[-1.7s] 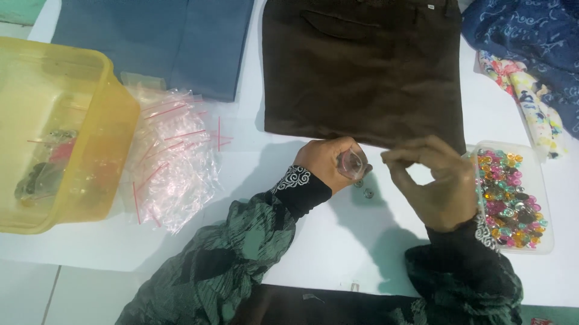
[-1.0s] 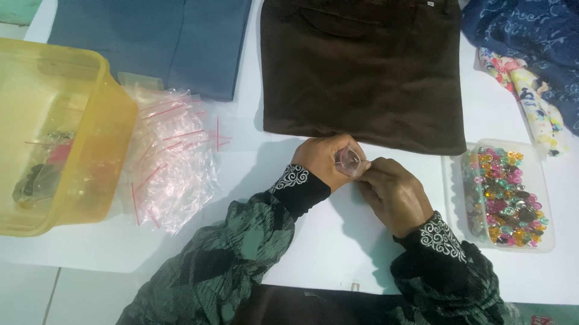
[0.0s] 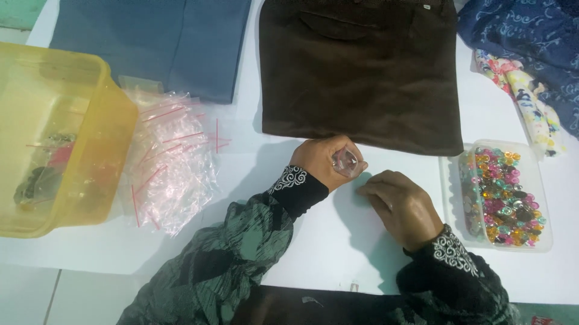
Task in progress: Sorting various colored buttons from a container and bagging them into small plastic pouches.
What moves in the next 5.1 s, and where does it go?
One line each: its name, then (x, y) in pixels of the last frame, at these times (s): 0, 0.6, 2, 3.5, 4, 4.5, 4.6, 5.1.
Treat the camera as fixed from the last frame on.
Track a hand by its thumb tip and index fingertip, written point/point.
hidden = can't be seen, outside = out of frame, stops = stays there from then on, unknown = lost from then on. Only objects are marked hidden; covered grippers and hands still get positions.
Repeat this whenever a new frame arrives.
small clear zip pouch: (346, 162) (346, 160) (366, 151) (368, 136) (372, 127) (365, 148) (365, 149) (370, 149)
left hand: (358, 170)/(358, 161) (340, 175)/(349, 157) (375, 148)/(367, 142) (361, 133)/(362, 127) (367, 145)/(363, 130) (373, 143)/(364, 139) (373, 141)/(367, 137) (374, 149)/(371, 145)
right hand: (370, 190)/(362, 190) (340, 179)/(348, 161) (372, 151)/(373, 148) (373, 153)/(373, 149) (365, 160)/(369, 151) (377, 146)/(376, 143) (377, 147)/(376, 143) (378, 150)/(376, 149)

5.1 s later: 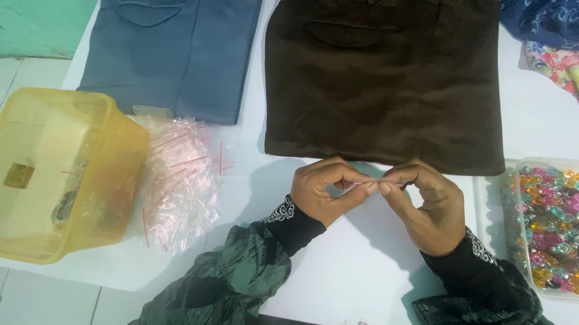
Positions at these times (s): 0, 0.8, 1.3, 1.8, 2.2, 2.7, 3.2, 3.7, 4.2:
small clear zip pouch: (373, 185) (386, 160) (378, 133) (374, 132) (374, 147) (358, 152) (383, 154) (383, 165) (39, 186)
left hand: (376, 186)/(372, 181) (373, 189)/(373, 173) (381, 198)/(378, 149) (356, 169)/(357, 146) (364, 168)/(364, 149) (361, 172)/(369, 155) (374, 189)/(371, 150) (368, 201)/(371, 169) (2, 230)/outside
right hand: (383, 185)/(381, 183) (400, 170)/(392, 163) (385, 175)/(392, 155) (380, 176)/(390, 135) (385, 164)/(381, 151) (373, 182)/(385, 161) (381, 185)/(381, 174) (382, 177)/(383, 175) (83, 191)/(107, 191)

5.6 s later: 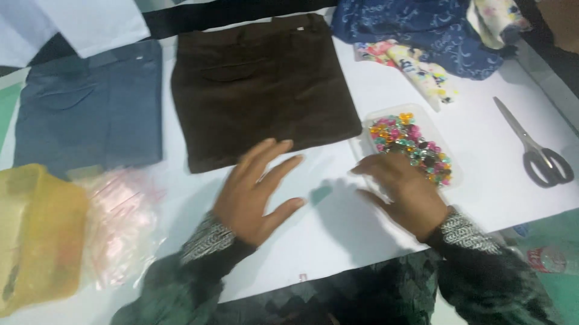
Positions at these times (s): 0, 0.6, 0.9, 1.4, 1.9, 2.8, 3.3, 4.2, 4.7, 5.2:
left hand: (301, 200)/(298, 157) (387, 152)/(381, 142) (400, 142)/(391, 141) (391, 134)/(398, 130) (395, 143)/(392, 142) (409, 124)/(414, 114) (404, 114)/(404, 110) (409, 158)/(379, 142) (409, 142)/(396, 145) (422, 170)/(420, 165)
right hand: (359, 191)/(353, 172) (405, 151)/(396, 139) (420, 135)/(411, 128) (423, 134)/(415, 129) (412, 152)/(404, 147) (429, 127)/(418, 126) (405, 155)/(399, 150) (417, 163)/(413, 158) (414, 158)/(412, 152) (424, 149)/(418, 141)

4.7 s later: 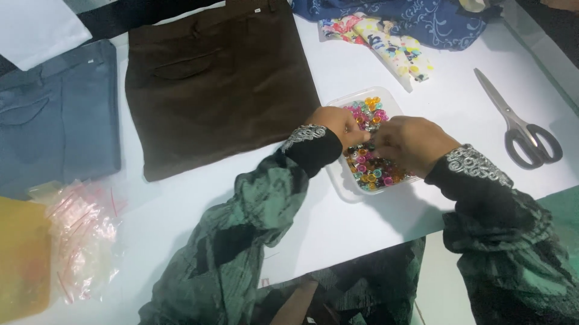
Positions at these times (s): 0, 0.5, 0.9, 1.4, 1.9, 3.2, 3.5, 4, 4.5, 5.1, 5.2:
handful of teal buttons: hidden hidden hidden hidden hidden (365, 136) (357, 133) (348, 128) (273, 151) (220, 182) (224, 181)
left hand: (369, 134)/(358, 137) (382, 165)/(382, 159) (377, 171)/(373, 167) (376, 155)/(381, 143) (372, 157)/(375, 146) (380, 116)/(389, 110) (371, 114)/(380, 104) (352, 109)/(363, 97) (276, 151)/(286, 129) (192, 181)/(203, 158) (184, 179)/(196, 157)
right hand: (376, 151)/(375, 144) (383, 142)/(377, 133) (379, 142)/(370, 135) (405, 106)/(402, 116) (412, 150)/(413, 142) (521, 104)/(504, 117) (499, 125)/(510, 120) (451, 102)/(442, 109) (309, 146)/(297, 133) (232, 191)/(215, 177) (234, 192)/(216, 174)

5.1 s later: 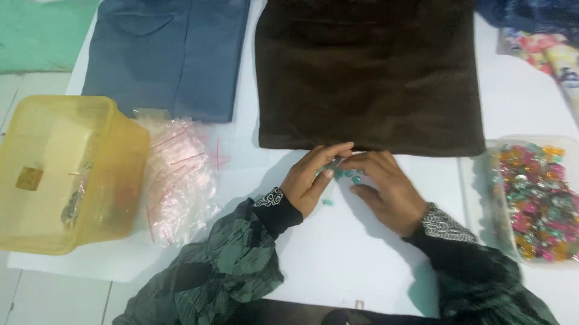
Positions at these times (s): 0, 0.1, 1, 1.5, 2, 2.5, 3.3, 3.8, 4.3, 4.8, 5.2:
handful of teal buttons: (346, 173) (351, 174) (345, 175) (341, 174) (341, 174) (341, 174) (341, 174) (341, 174) (341, 174) (341, 174) (332, 170)
left hand: (331, 166)/(350, 144) (323, 159)/(342, 139) (356, 217)/(364, 152) (440, 214)/(454, 185) (540, 207)/(548, 204) (549, 208)/(575, 203) (323, 169)/(329, 159) (329, 188)/(333, 153) (322, 214)/(336, 154) stops
right hand: (351, 186)/(341, 166) (357, 189)/(346, 163) (364, 187)/(361, 177) (554, 185)/(547, 175) (578, 205)/(571, 197) outside (395, 182)/(392, 176) (370, 189)/(370, 172) (367, 182)/(363, 163) (355, 180)/(351, 172) (337, 176)/(337, 160)

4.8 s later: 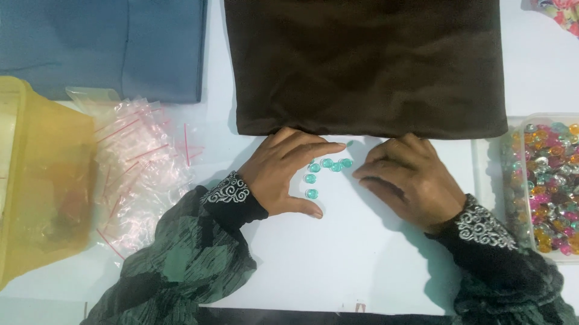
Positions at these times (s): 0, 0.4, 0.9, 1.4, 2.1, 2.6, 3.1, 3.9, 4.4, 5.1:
handful of teal buttons: (332, 166) (331, 165) (317, 170) (316, 171) (349, 168) (377, 166) (375, 166) (347, 167) (357, 172) (371, 179)
teal button: (311, 193) (311, 193) (311, 193) (311, 193) (311, 193) (311, 193) (334, 169) hidden hidden hidden
left hand: (324, 218)/(337, 148) (322, 217)/(337, 147) (321, 215)/(336, 139) (322, 216)/(333, 129) (324, 217)/(334, 129) (327, 203)/(329, 181) (344, 176)/(344, 168) (339, 187)/(344, 144) (330, 195)/(343, 141) (354, 217)/(359, 170)
right hand: (362, 181)/(357, 172) (340, 177)/(340, 158) (348, 172)/(347, 162) (330, 169)/(314, 158) (327, 183)/(316, 174) (400, 155)/(375, 139) (388, 181)/(372, 147) (346, 179)/(338, 155) (337, 177)/(342, 177) (490, 195)/(503, 179)

